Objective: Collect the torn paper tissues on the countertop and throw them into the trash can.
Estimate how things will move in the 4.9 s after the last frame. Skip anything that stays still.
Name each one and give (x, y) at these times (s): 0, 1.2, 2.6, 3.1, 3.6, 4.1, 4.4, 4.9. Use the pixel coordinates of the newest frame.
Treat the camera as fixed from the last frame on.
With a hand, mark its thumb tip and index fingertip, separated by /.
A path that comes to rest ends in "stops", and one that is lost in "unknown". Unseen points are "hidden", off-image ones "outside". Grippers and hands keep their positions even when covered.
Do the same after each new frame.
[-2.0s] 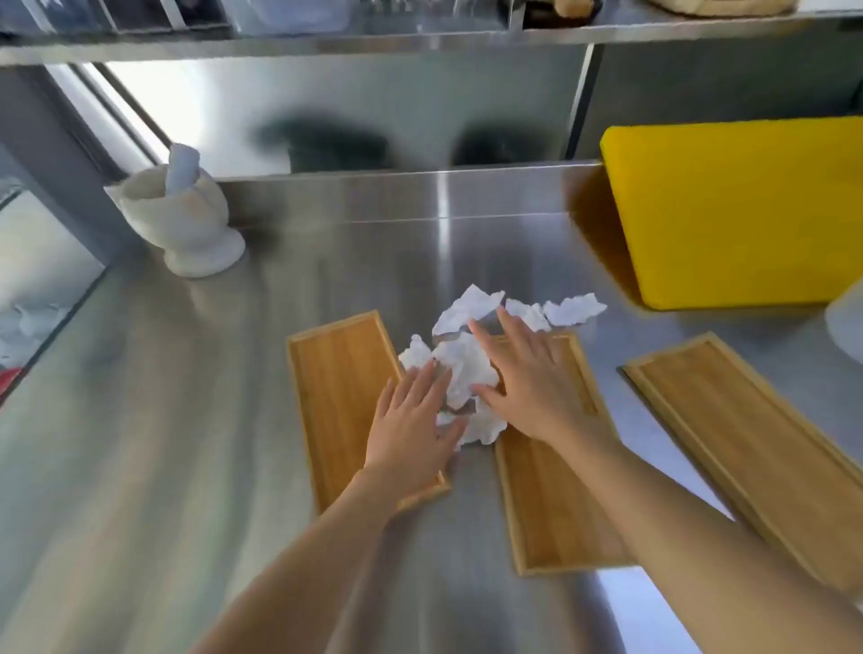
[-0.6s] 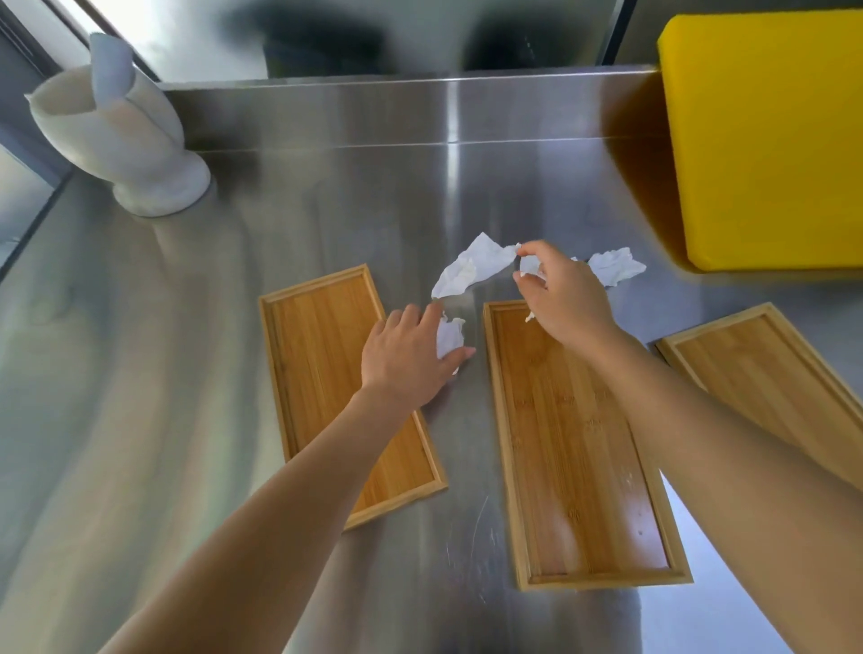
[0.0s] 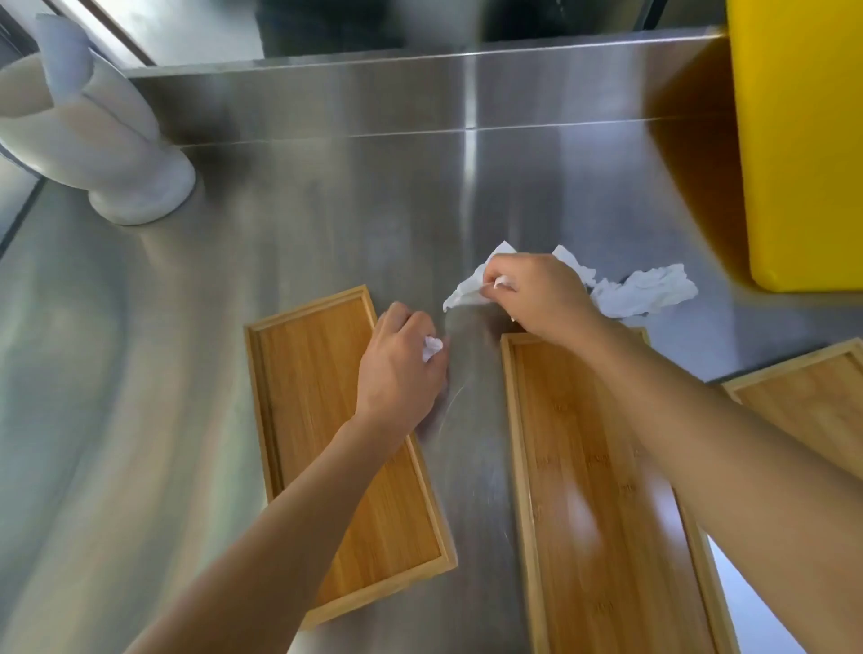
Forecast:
crumpled white tissue pieces: (431, 348) (567, 283) outside outside outside outside outside outside
torn white tissue pieces: (539, 278) (690, 343) outside outside outside outside outside outside
left hand: (437, 335)/(427, 343) (592, 299)/(555, 265) outside outside outside outside outside outside
right hand: (492, 279)/(487, 286) (660, 310)/(658, 276) outside outside outside outside outside outside

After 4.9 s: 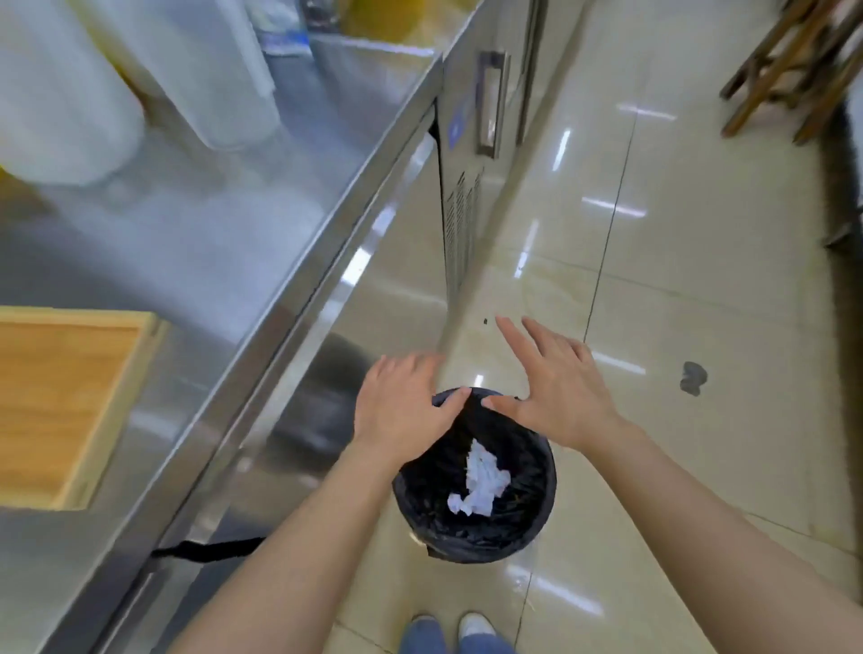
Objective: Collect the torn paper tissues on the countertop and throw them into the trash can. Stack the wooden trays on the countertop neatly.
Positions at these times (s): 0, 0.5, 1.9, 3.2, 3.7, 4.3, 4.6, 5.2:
rectangular wooden tray: (54, 402) (54, 402) (27, 399) outside outside outside outside outside
left hand: (467, 384)/(443, 350) (126, 325)/(79, 246) outside outside outside outside outside outside
right hand: (479, 392)/(498, 307) (166, 334)/(180, 131) (44, 380)/(110, 323) outside outside outside outside outside

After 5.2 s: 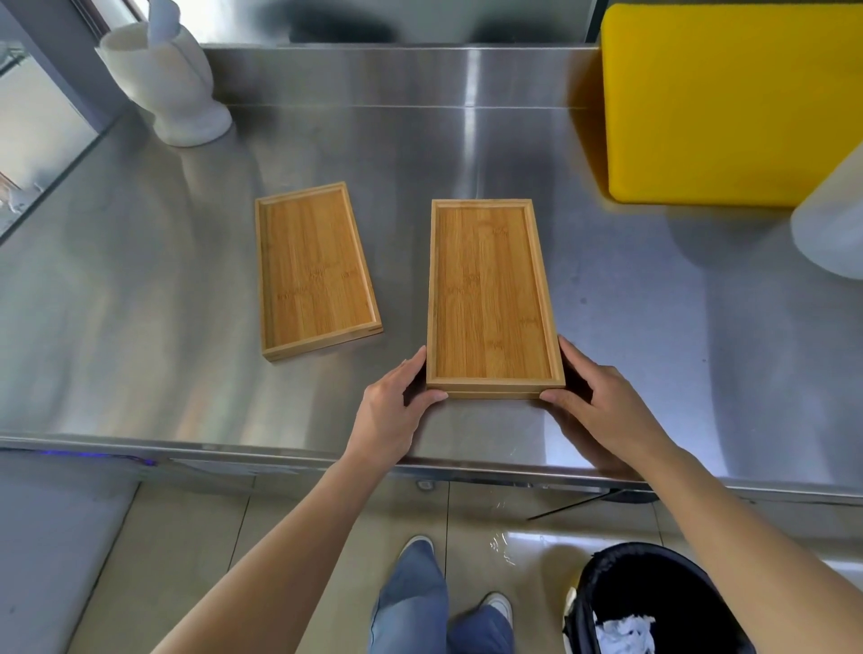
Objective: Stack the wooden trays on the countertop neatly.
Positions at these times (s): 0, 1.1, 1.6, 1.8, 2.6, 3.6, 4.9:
rectangular wooden tray: (489, 293) (490, 291) (490, 291) (490, 291) (490, 291) (490, 291) (496, 388)
rectangular wooden tray: (316, 270) (316, 270) (316, 270) (310, 265) (312, 270) (495, 285) (492, 284)
left hand: (440, 385)/(429, 336) (437, 386)/(416, 340) (308, 308)/(268, 277) (319, 311)/(270, 283) (248, 284)/(258, 300) (444, 296)/(428, 314) (488, 380)/(428, 300)
right hand: (539, 385)/(548, 327) (546, 352)/(565, 311) (342, 286)/(376, 254) (325, 298)/(374, 270) (351, 268)/(355, 291) (554, 289)/(561, 310) (500, 388)/(555, 290)

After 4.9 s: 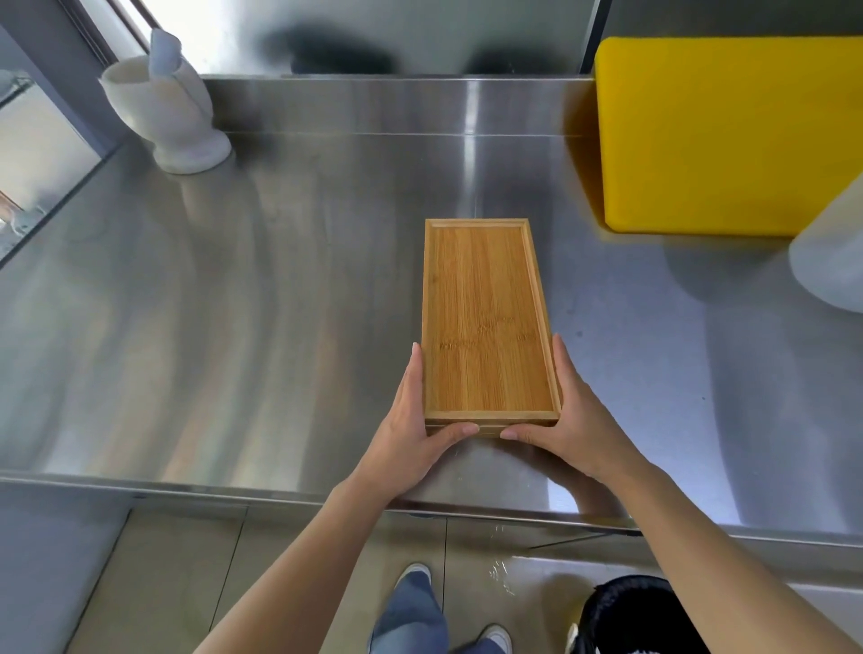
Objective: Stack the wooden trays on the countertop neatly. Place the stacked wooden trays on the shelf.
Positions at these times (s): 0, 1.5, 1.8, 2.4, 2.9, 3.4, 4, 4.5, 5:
rectangular wooden tray: (489, 427) (492, 421) (497, 424) (496, 434) (475, 353) (387, 12) outside outside outside
rectangular wooden tray: (489, 434) (492, 427) (495, 431) (493, 439) (474, 364) (418, 85) outside outside outside
rectangular wooden tray: (485, 320) (487, 313) (490, 314) (486, 325) (468, 237) outside outside outside outside
left hand: (481, 422)/(420, 338) (437, 350)/(423, 357) (442, 369)/(449, 367) (456, 382)/(452, 365) (430, 292)/(431, 265) outside outside outside outside
right hand: (493, 430)/(550, 327) (542, 333)/(542, 344) (553, 336)/(541, 352) (551, 355)/(542, 353) (544, 267)/(529, 269) outside outside outside outside

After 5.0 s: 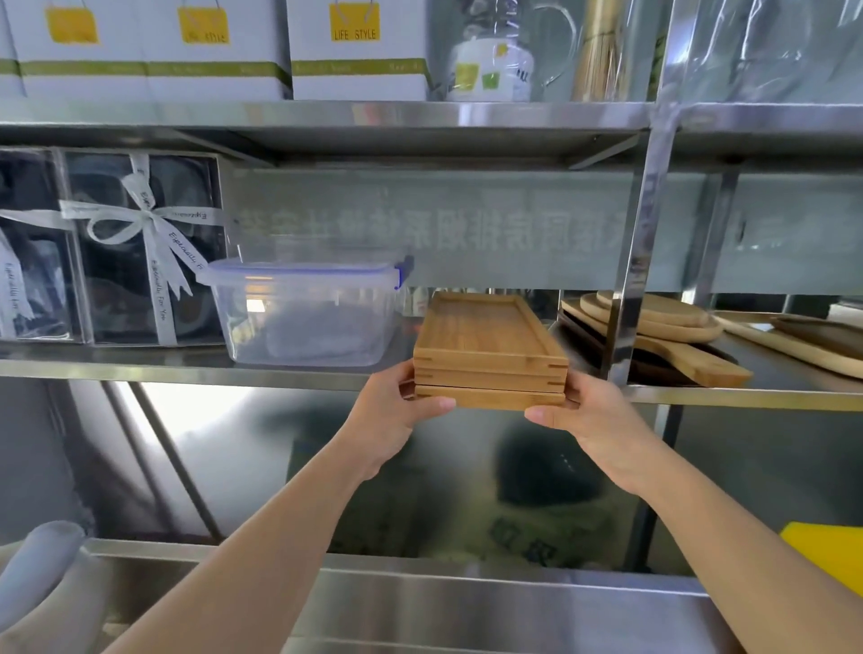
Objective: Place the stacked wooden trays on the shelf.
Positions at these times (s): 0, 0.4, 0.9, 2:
rectangular wooden tray: (489, 382) (491, 370) (479, 353) (480, 350)
rectangular wooden tray: (489, 399) (490, 387) (479, 369) (480, 367)
left hand: (458, 393)/(453, 365) (453, 376)/(440, 358) (446, 342)/(435, 351) (439, 364)/(432, 339)
right hand: (522, 413)/(517, 372) (516, 387)/(515, 357) (505, 367)/(512, 349) (507, 365)/(512, 335)

